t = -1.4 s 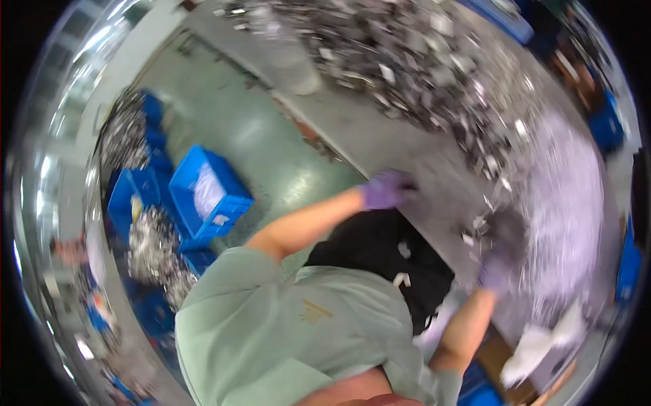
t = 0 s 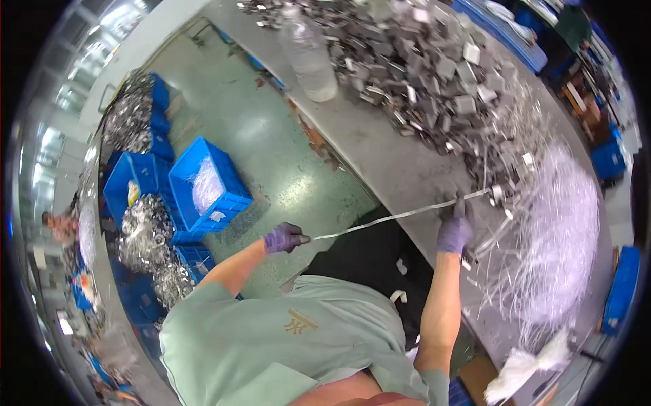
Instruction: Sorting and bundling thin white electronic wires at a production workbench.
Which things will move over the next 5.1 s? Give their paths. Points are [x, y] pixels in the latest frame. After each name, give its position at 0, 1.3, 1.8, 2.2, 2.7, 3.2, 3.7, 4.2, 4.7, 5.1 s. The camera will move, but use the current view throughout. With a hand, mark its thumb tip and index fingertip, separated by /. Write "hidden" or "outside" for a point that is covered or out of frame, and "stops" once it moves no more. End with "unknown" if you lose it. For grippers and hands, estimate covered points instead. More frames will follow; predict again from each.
white wire with metal end piece: [392, 217] [427, 212] [419, 209] [407, 207] [443, 201] [472, 197] [492, 221] stops
white wire with metal end piece: hidden hidden hidden hidden hidden hidden hidden [465, 165] [458, 160] [458, 154]
clear plastic sleeve: hidden hidden hidden hidden hidden hidden [508, 286] [471, 300] [472, 352] outside
left hand: [309, 240]/[299, 246] [324, 235]/[311, 243] [344, 232]/[330, 242] [345, 229]/[330, 239] [364, 219]/[351, 230] [421, 189]/[419, 196] [476, 196]/[484, 175] [460, 182]/[456, 174] [451, 173]/[451, 166] [444, 166]/[445, 164]
right hand: [458, 199]/[457, 192] [452, 206]/[447, 204] [454, 203]/[454, 198] [408, 198]/[413, 197] [413, 201]/[407, 206] [408, 212]/[406, 210] [504, 296]/[498, 297] [454, 300]/[445, 299] [450, 377]/[446, 376] outside

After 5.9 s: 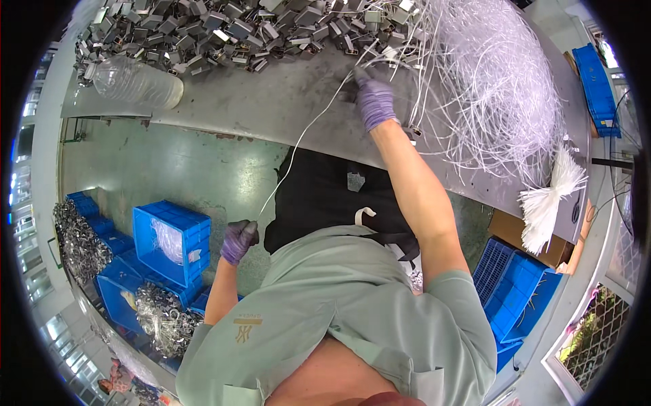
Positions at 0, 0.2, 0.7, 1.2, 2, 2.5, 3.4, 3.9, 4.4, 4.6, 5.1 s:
white wire with metal end piece: [303, 134] [308, 131] [326, 130] [349, 116] [369, 112] [376, 115] [379, 119] [376, 119] [384, 116] [386, 117] [405, 129]
clear plastic sleeve: [392, 59] [414, 46] [431, 53] [454, 35] [410, 49] [448, 44] [491, 39] [453, 43] [485, 45] [470, 34] [508, 56]
left hand: [254, 223]/[253, 239] [249, 221]/[246, 236] [250, 218]/[248, 233] [272, 194]/[271, 218] [302, 158]/[295, 193] [315, 151]/[308, 184] [341, 176]/[352, 148] [331, 169]/[341, 158] [334, 161]/[346, 149] [338, 161]/[348, 149] [342, 163]/[350, 159]
right hand: [353, 67]/[352, 64] [392, 48]/[386, 45] [415, 52]/[405, 49] [416, 49]/[402, 49] [335, 124]/[331, 123] [391, 78]/[383, 81] [397, 77]/[392, 83] [389, 81]/[376, 91] [392, 80]/[376, 92] [385, 87]/[368, 99] [465, 57]/[447, 66]

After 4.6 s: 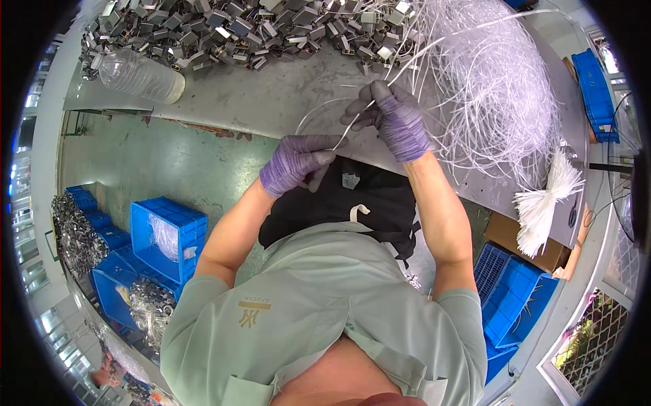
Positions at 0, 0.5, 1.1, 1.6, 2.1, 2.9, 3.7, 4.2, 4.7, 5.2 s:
white wire with metal end piece: [372, 101] [388, 112] [367, 123] [368, 111] [372, 57] [377, 88] stops
white wire with metal end piece: hidden hidden hidden hidden hidden hidden [304, 114] [319, 119] [328, 140] [340, 124]
clear plastic sleeve: [463, 32] [499, 53] [450, 40] [417, 53] hidden hidden hidden hidden hidden hidden
left hand: [331, 154]/[342, 144] [336, 156]/[344, 154] [311, 118]/[332, 117] [324, 98]/[352, 99] [346, 92]/[345, 89] [371, 65]/[366, 45] [244, 205]/[244, 217] [233, 211]/[231, 222] [249, 212]/[247, 221] [277, 180]/[269, 191]
right hand: [379, 83]/[363, 95] [458, 54]/[439, 62] [423, 67]/[401, 93] [398, 73]/[376, 98] [436, 127]/[438, 120] [525, 118]/[517, 106] [333, 90]/[330, 88] [393, 64]/[386, 59] [398, 77]/[394, 69] [364, 90]/[363, 94]

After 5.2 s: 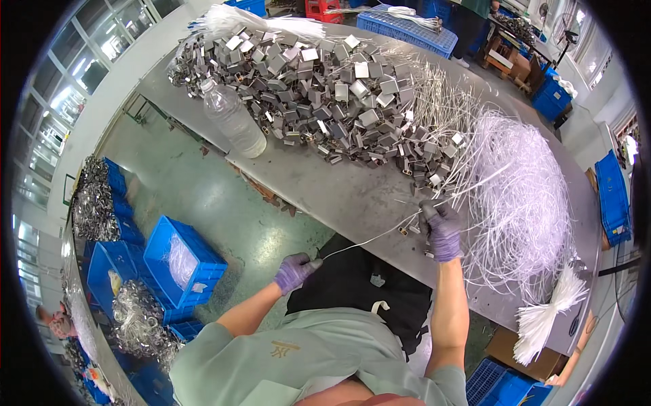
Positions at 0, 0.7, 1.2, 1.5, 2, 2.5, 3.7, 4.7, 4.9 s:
white wire with metal end piece: [387, 232] [408, 205] [424, 195] stops
white wire with metal end piece: hidden hidden hidden hidden [408, 181] [411, 178] [373, 225] [403, 225] [404, 233]
clear plastic sleeve: hidden hidden hidden [485, 280] [489, 318] [503, 395] [476, 173] [480, 171] [470, 213]
left hand: [320, 262]/[308, 269] [395, 204]/[392, 194] [403, 190]/[412, 177] [400, 192]/[402, 176] [393, 192]/[397, 183] [397, 191]/[392, 185] [273, 281]/[264, 288] [355, 262]/[346, 269] [360, 254]/[349, 255]
right hand: [415, 212]/[413, 214] [439, 213]/[443, 204] [484, 294]/[486, 291] [476, 290]/[479, 290] [476, 345]/[476, 347] [471, 404]/[472, 400] [453, 195]/[449, 193] [378, 241]/[373, 245] [382, 241]/[381, 241]

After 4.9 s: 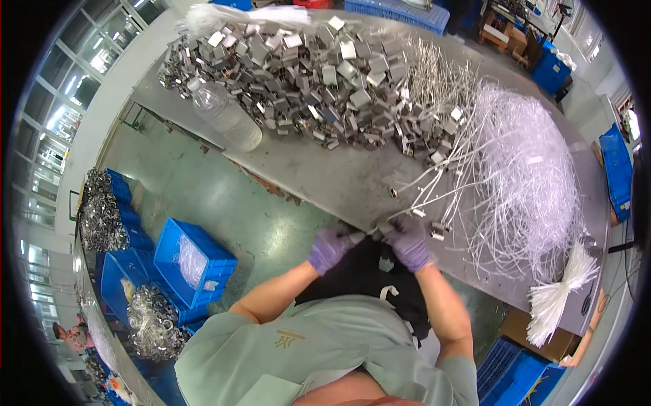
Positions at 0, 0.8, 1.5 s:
white wire with metal end piece: [407, 210] [405, 193] [438, 177]
clear plastic sleeve: [473, 185] [472, 150] hidden
left hand: [362, 235]/[352, 237] [363, 190]/[377, 200] [390, 150]/[395, 131]
right hand: [384, 221]/[382, 220] [379, 213]/[381, 213] [508, 261]/[508, 260]

